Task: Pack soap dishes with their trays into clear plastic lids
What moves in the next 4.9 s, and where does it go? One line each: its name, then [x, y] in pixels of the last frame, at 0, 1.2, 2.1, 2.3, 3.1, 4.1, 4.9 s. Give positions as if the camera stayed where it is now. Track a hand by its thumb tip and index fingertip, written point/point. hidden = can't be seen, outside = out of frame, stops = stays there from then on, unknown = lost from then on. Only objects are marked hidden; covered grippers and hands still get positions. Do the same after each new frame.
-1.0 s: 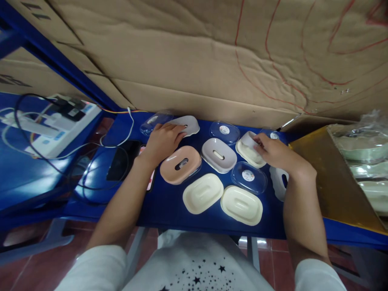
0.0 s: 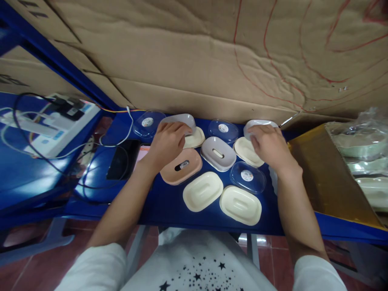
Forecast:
peach soap dish: [182, 167] [196, 138] [194, 140] [194, 140] [194, 140] [192, 205] [194, 202]
gray soap dish: [218, 154] [257, 151] [260, 153] stops
cream soap tray: [203, 191] [203, 191] [203, 191] [203, 192] [201, 205] hidden hidden
cream soap tray: [241, 205] [241, 205] [241, 205] [238, 206] [250, 207] [250, 207] [237, 203]
left hand: [183, 137]/[192, 135] [202, 153]/[206, 147] [181, 185]/[183, 172] [201, 211]/[202, 198] [195, 219]/[199, 217] [185, 214]/[180, 192] [184, 217]/[187, 195]
right hand: [252, 138]/[245, 135] [269, 168]/[258, 161] [214, 223]/[201, 214] [240, 221]/[233, 209] [222, 200]/[208, 191] [211, 224]/[191, 215] [246, 224]/[242, 211]

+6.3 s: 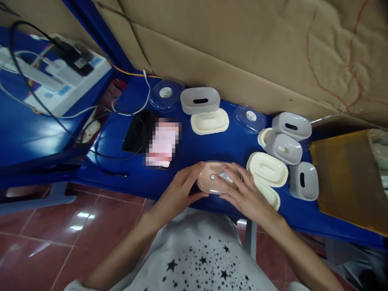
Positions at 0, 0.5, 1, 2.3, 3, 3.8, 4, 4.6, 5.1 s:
peach soap dish: [215, 178] [212, 178] [214, 168] [204, 149] stops
gray soap dish: [284, 149] [284, 149] [284, 149] [284, 149] [284, 149] [281, 149] [241, 180] [228, 186] [234, 191]
cream soap tray: [268, 196] [268, 196] [264, 195] [248, 195] [246, 191] [237, 187] [228, 189] hidden hidden
clear plastic lid: hidden hidden hidden [274, 178] [268, 179] [279, 180] [279, 180] [275, 178] [238, 190]
clear plastic lid: [218, 177] [215, 176] [216, 168] [206, 148] stops
left hand: [207, 194]/[205, 165] [206, 192]/[210, 170] [220, 186]/[220, 159] [222, 202]/[234, 191] [223, 199]/[232, 186] [218, 196]/[223, 181] [217, 196]/[221, 169] [215, 197]/[225, 181] [220, 204]/[228, 173]
right hand: [223, 195]/[214, 177] [221, 197]/[214, 174] [265, 200]/[260, 189] [261, 179]/[262, 165] [265, 198]/[263, 186] [280, 168]/[277, 156] [251, 200]/[247, 189] [257, 189]/[265, 169] [233, 208]/[233, 186]

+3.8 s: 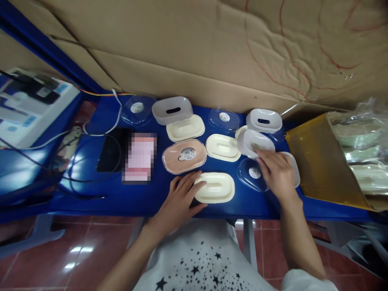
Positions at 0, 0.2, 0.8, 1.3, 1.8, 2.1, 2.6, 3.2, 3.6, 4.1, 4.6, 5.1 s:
gray soap dish: [256, 144] [221, 180] [211, 189] [217, 192] [219, 193] [213, 190] [191, 168] [188, 168] stops
gray soap dish: [292, 167] [292, 167] [292, 167] [292, 167] [292, 167] [283, 172] [227, 187] [235, 200] [241, 184] [233, 186] [223, 194] [229, 194]
cream soap tray: [214, 188] [204, 192] hidden hidden hidden hidden hidden hidden hidden hidden hidden hidden
cream soap tray: [223, 147] [223, 147] [223, 147] [223, 147] [223, 147] [223, 147] [223, 147] [234, 172] hidden hidden hidden hidden
clear plastic lid: [224, 119] [224, 119] [224, 119] [224, 119] [224, 119] [224, 119] [224, 119] [224, 119] [224, 119] [224, 119] [219, 133] [229, 192]
clear plastic lid: [253, 174] [253, 174] [251, 172] [217, 191] [218, 192] [212, 190] [190, 168] [187, 167] stops
left hand: [203, 200]/[206, 184] [203, 200]/[201, 172] [200, 202]/[206, 184] [207, 208]/[206, 176] [207, 209]/[209, 178] [201, 207]/[201, 179] [187, 190]/[182, 174] [215, 211]/[225, 207] [232, 198]/[234, 194] [224, 203]/[225, 199] [214, 209]/[215, 203] [220, 207]/[225, 183]
right hand: [257, 161]/[253, 151] [232, 198]/[223, 188] [240, 186]/[243, 165] [219, 209]/[213, 187] [251, 186]/[260, 163] [276, 192]/[272, 185] [246, 196]/[235, 190] [260, 188]/[252, 176] [247, 205]/[250, 185] [257, 170]/[255, 155] [217, 145]/[221, 134] [237, 211]/[228, 195]

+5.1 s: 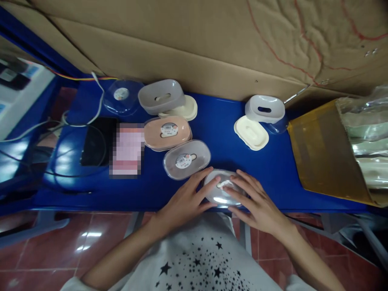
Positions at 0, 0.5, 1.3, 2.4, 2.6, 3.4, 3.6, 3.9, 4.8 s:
gray soap dish: [187, 159] [187, 159] [187, 159] [187, 159] [187, 159] [187, 159] [187, 159] [187, 159] [203, 162]
gray soap dish: [265, 108] [265, 108] [265, 108] [232, 176] [224, 178] [227, 184] [226, 185] [219, 186] [285, 153]
gray soap dish: [224, 189] [218, 187] [230, 137] [248, 113] stops
cream soap tray: [251, 133] [251, 132] [266, 174] hidden hidden hidden hidden hidden hidden
clear plastic lid: [224, 187] [218, 185] [230, 134] [249, 109] stops
clear plastic lid: [186, 159] [186, 159] [186, 159] [186, 159] [186, 159] [186, 159] [186, 159] [186, 159] [203, 161]
clear plastic lid: [278, 125] [278, 125] [278, 125] [278, 125] [278, 125] [261, 175] [232, 181] [226, 182] [286, 141]
left hand: [215, 202]/[220, 178] [211, 199]/[211, 180] [236, 170]/[241, 149] [216, 187]/[224, 169] [213, 190]/[220, 178] [217, 197]/[224, 175] [217, 197]/[220, 170] [210, 197]/[216, 175] [198, 174]/[200, 159]
right hand: [232, 206]/[223, 190] [246, 161]/[247, 142] [264, 197]/[256, 186] [234, 197]/[223, 185] [231, 195]/[220, 184] [266, 195]/[268, 182] [245, 202]/[236, 197] [231, 205]/[226, 203] [235, 177]/[231, 161]

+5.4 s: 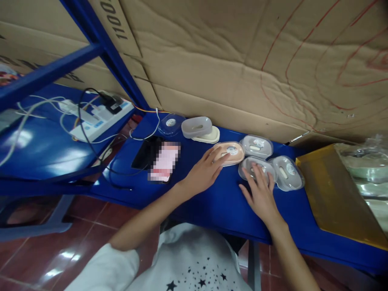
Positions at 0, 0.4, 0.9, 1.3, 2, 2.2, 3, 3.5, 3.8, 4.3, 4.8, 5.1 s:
gray soap dish: [196, 127] [198, 131] [213, 180] [233, 188] [225, 191] [224, 191] [236, 199] [252, 197] [238, 198] [227, 198] [231, 199] [231, 194]
cream soap tray: [210, 135] [210, 135] [210, 135] [210, 135] [210, 135] [210, 135] [204, 153] [225, 201] hidden hidden hidden hidden
clear plastic lid: [172, 124] [172, 124] [172, 124] [174, 123] [200, 173] [194, 181] [191, 190] [191, 190] [191, 190] [194, 188] [228, 197] [228, 194]
clear plastic lid: [256, 170] [264, 167] stops
left hand: [220, 167]/[229, 156] [195, 143]/[200, 138] [200, 173]/[204, 169] [181, 130]/[175, 115] [202, 186]/[197, 163] [198, 191]/[194, 171] [205, 165]/[201, 148] [218, 214]/[230, 192] [219, 214]/[231, 187] [195, 201]/[198, 178] [223, 215]/[241, 207] [219, 211]/[231, 191]
right hand: [242, 185]/[243, 168] [220, 198]/[209, 185] [223, 196]/[213, 187] [238, 206]/[232, 193] [232, 204]/[227, 188] [225, 174]/[216, 166] [237, 215]/[230, 201] [252, 218]/[248, 204] [241, 218]/[231, 206] [230, 220]/[220, 205] [241, 223]/[245, 204] [239, 214]/[238, 198]

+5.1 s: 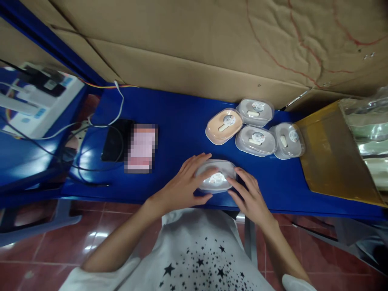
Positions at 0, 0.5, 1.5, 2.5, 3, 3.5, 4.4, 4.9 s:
peach soap dish: [224, 126] [224, 126] [224, 126] [226, 118] [219, 117] [219, 117] [219, 122] [223, 125]
gray soap dish: [216, 176] [210, 173] [192, 150] [183, 118] [183, 118] [183, 118] [178, 109] [178, 105]
gray soap dish: [255, 141] [255, 141] [255, 141] [231, 174] [233, 173] [232, 166] [263, 140] [263, 140]
clear plastic lid: [216, 175] [213, 172] [193, 151] [175, 120] [183, 121] [181, 100] [156, 96] [156, 96]
clear plastic lid: [256, 139] [256, 139] [256, 138] [255, 147] stops
clear plastic lid: [226, 124] [226, 124] [226, 124] [226, 110] [202, 98] stops
left hand: [209, 192]/[219, 171] [206, 192]/[208, 160] [193, 165]/[182, 143] [226, 125]/[225, 108] [195, 126]/[191, 103] [188, 112]/[182, 93] [188, 131]/[191, 125] [182, 126]/[188, 118]
right hand: [231, 192]/[227, 177] [223, 190]/[220, 173] [238, 167]/[241, 148] [239, 179]/[238, 161] [231, 187]/[226, 175] [230, 183]/[227, 168] [215, 129]/[212, 124] [260, 119]/[258, 105]

